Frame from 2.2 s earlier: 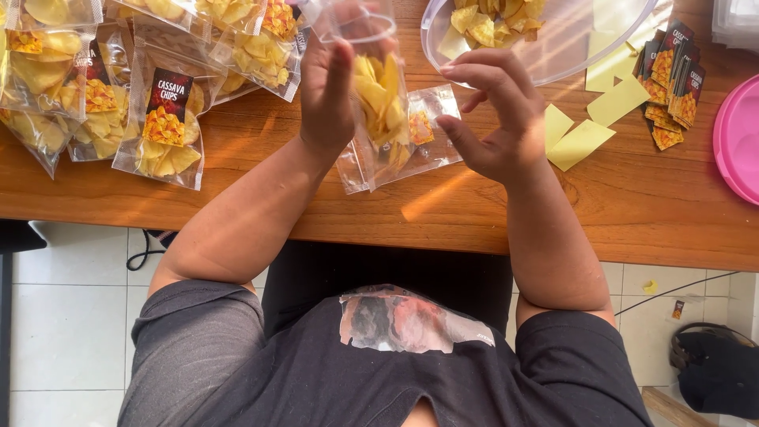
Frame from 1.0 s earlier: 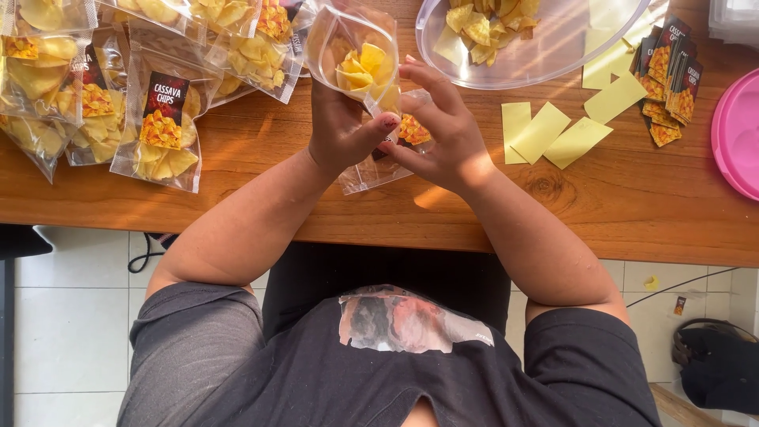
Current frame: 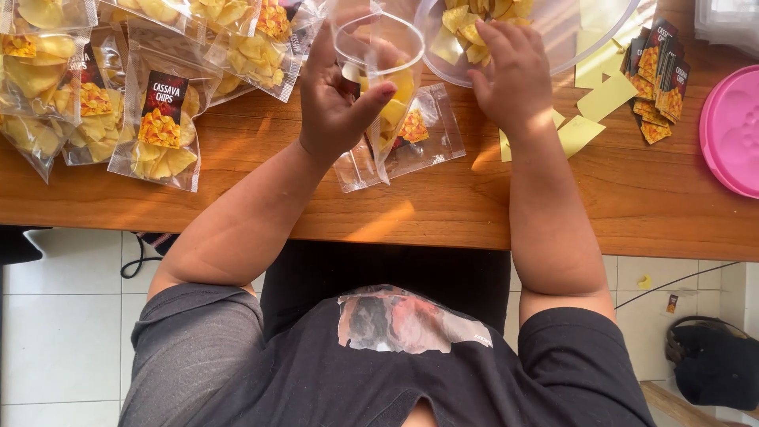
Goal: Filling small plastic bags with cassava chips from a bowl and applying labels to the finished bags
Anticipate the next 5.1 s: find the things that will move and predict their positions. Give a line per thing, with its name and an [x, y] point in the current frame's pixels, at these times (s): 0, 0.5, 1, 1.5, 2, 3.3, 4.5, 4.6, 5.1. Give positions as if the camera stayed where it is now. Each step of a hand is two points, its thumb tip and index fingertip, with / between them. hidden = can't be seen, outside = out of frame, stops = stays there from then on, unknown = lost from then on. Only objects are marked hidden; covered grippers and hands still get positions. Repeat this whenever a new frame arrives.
clear labelled zip bag with cassava chips: [385, 93] [379, 96] [382, 95] [386, 95] [387, 97] [406, 93] [410, 97] [410, 94] [384, 84]
yellow cassava chip: hidden hidden hidden hidden [486, 25] [450, 74] [418, 98] [415, 93] hidden
left hand: [390, 85]/[368, 25] [385, 95]/[373, 34] [395, 99]/[381, 30] [398, 101]/[385, 31] [399, 101]/[384, 30] [441, 117]/[418, 41] [444, 118]/[423, 42] [442, 114]/[421, 39] [387, 92]/[382, 23]
right hand: [477, 66]/[482, 25] [476, 40]/[473, 18] [481, 47]/[476, 30] [463, 44]/[491, 11] [488, 33]/[497, 26] [465, 71]/[477, 64] [459, 102]/[437, 100] [455, 103]/[433, 99] [535, 32]/[513, 59]

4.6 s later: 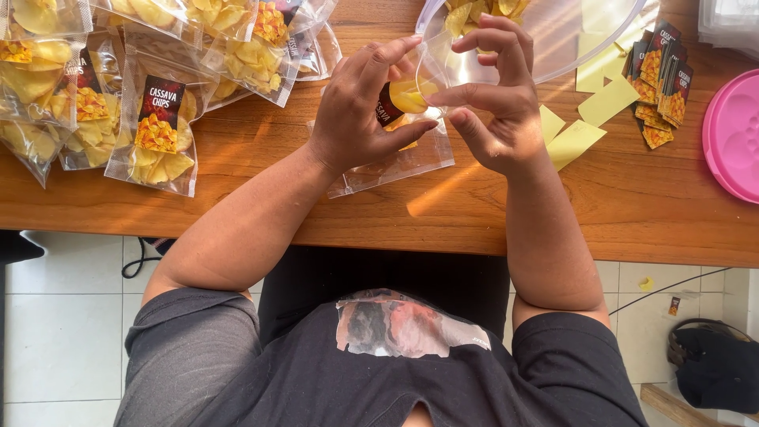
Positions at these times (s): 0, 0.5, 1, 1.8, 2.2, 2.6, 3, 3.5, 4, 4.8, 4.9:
clear labelled zip bag with cassava chips: [406, 100] [379, 90] [356, 93] [407, 86] [405, 97] [404, 109] [415, 111] stops
left hand: [438, 120]/[417, 44] [382, 98]/[377, 28] [337, 66]/[379, 14] [426, 115]/[384, 52] [416, 113]/[401, 55] [416, 120]/[416, 63] [393, 131]/[415, 59] [421, 149]/[437, 62] [396, 119]/[426, 44] [411, 98]/[414, 75] [410, 92]/[412, 76]
right hand: [450, 110]/[429, 105] [532, 38]/[510, 64] [478, 70]/[468, 72] [469, 82]/[470, 38] [464, 103]/[469, 67] [454, 101]/[460, 104] [456, 106]/[460, 100] [433, 122]/[437, 117] [448, 107]/[458, 119] [447, 101]/[455, 101] [448, 99]/[454, 99]

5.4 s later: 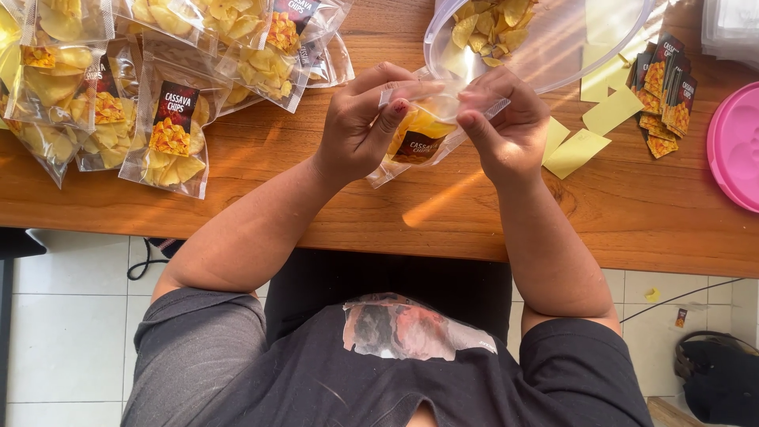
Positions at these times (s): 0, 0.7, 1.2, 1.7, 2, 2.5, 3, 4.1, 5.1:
clear labelled zip bag with cassava chips: [423, 128] [424, 132] [426, 137] [430, 143] [434, 147] [438, 148] [439, 148] [443, 84] [456, 79]
left hand: [403, 101]/[434, 84] [420, 108]/[433, 92] [422, 113]/[439, 105] [417, 119]/[445, 90] [409, 121]/[447, 91] [420, 129]/[452, 89] [427, 128]/[457, 92] [411, 87]/[421, 61] [410, 88]/[422, 94]
right hand: [461, 112]/[468, 104] [456, 108]/[465, 109] [449, 114]/[468, 126] [442, 121]/[455, 128] [444, 124]/[459, 132] [440, 124]/[449, 129] [438, 124]/[448, 126] [436, 120]/[433, 98] [497, 68]/[497, 66]

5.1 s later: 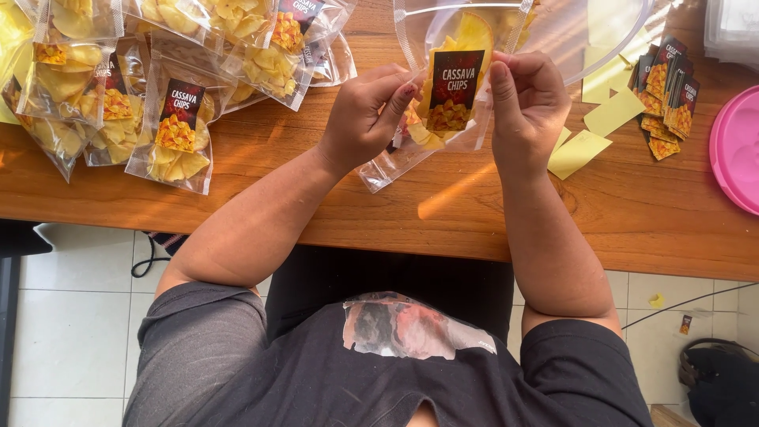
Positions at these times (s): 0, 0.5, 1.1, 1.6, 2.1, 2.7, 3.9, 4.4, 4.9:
clear labelled zip bag with cassava chips: [457, 78] [445, 81] [454, 85] [448, 72] [311, 12] outside [301, 40] stops
empty clear labelled zip bag: [401, 145] [401, 145] [401, 145] [401, 145] [389, 133] [394, 134] [394, 121] [392, 127] [383, 33]
left hand: [411, 86]/[423, 93] [397, 76]/[405, 93] [413, 93]/[401, 118] [402, 74]/[404, 70] outside [318, 14]/outside [397, 175]/[402, 95] [382, 142]/[410, 92] [379, 56]/[375, 15]
right hand: [496, 68]/[497, 66] [483, 74]/[490, 94] [501, 66]/[497, 80] [471, 94]/[481, 91] [425, 123]/[430, 77] [409, 139]/[404, 106] [423, 142]/[423, 129] [445, 90]/[452, 105] [419, 137]/[426, 96]

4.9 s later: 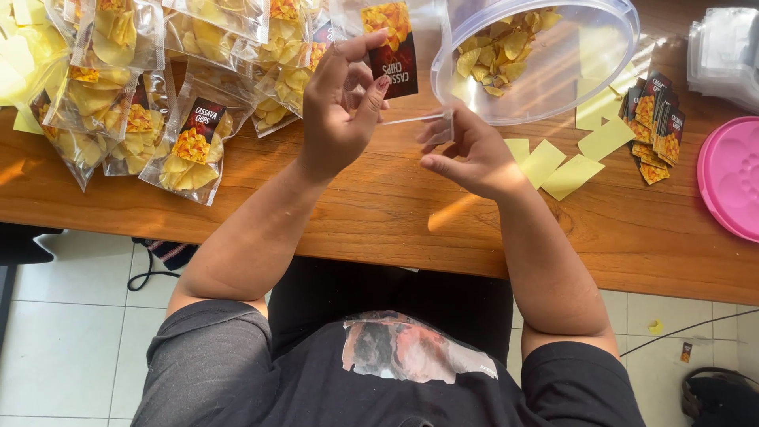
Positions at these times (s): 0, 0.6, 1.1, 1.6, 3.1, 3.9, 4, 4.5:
empty clear labelled zip bag: [394, 62] [417, 107] [411, 96] [412, 95] [400, 90] [402, 97] [411, 93] [414, 123]
left hand: [388, 82]/[387, 46] [437, 141]/[416, 115] [441, 171]/[419, 131] [436, 152]/[431, 144] [414, 123]/[396, 142] [435, 143]/[417, 154] [443, 151]/[422, 153] [427, 136]/[441, 107]
right hand: [423, 157]/[430, 119] [449, 123]/[455, 97] [436, 152]/[436, 101] [433, 148]/[432, 103] [441, 120]/[421, 130] [428, 163]/[412, 119] [427, 156]/[408, 136] [440, 150]/[418, 141]

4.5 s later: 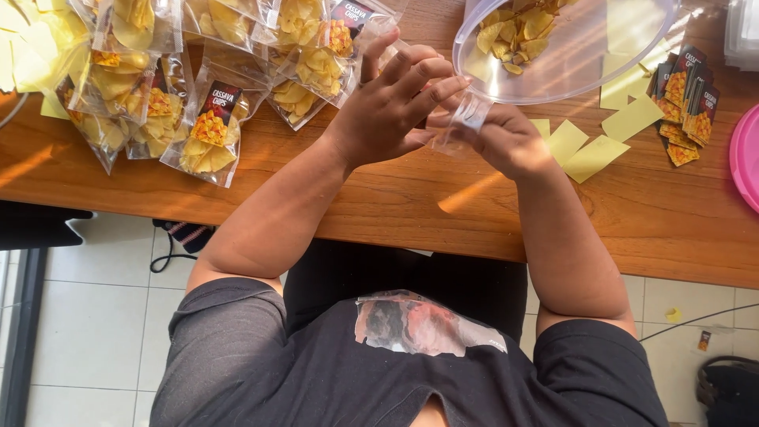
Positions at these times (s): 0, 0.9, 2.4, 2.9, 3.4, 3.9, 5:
empty clear labelled zip bag: [433, 101] [430, 100] [434, 95] [426, 104] [434, 116] [441, 126] [424, 113]
left hand: [445, 114]/[461, 82] [384, 116]/[419, 26] [446, 132]/[433, 60] [432, 134]/[446, 63] [454, 159]/[446, 74] [454, 166]/[454, 88] [439, 147]/[437, 73]
right hand: [459, 129]/[435, 120] [469, 122]/[468, 115] [496, 100]/[494, 101] [501, 59]/[501, 51] [498, 27]/outside [495, 1]/outside [541, 19]/[545, 17]

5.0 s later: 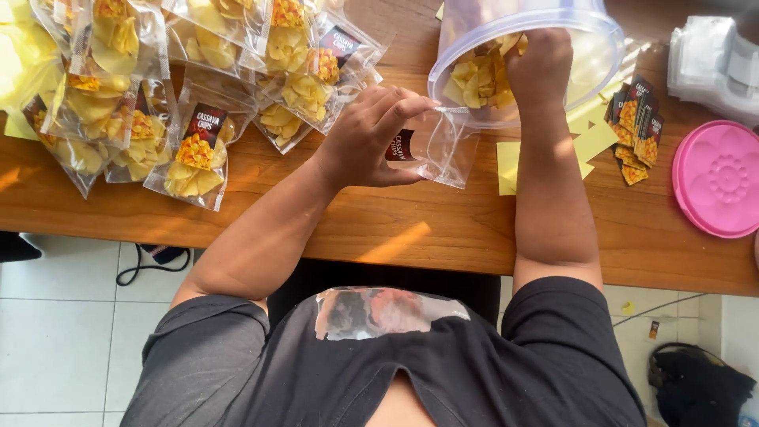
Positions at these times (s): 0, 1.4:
empty clear labelled zip bag: [417, 145] [413, 124]
left hand: [431, 175]/[429, 110] [441, 144]/[425, 88]
right hand: [516, 47]/[520, 45] [502, 91]/[507, 79]

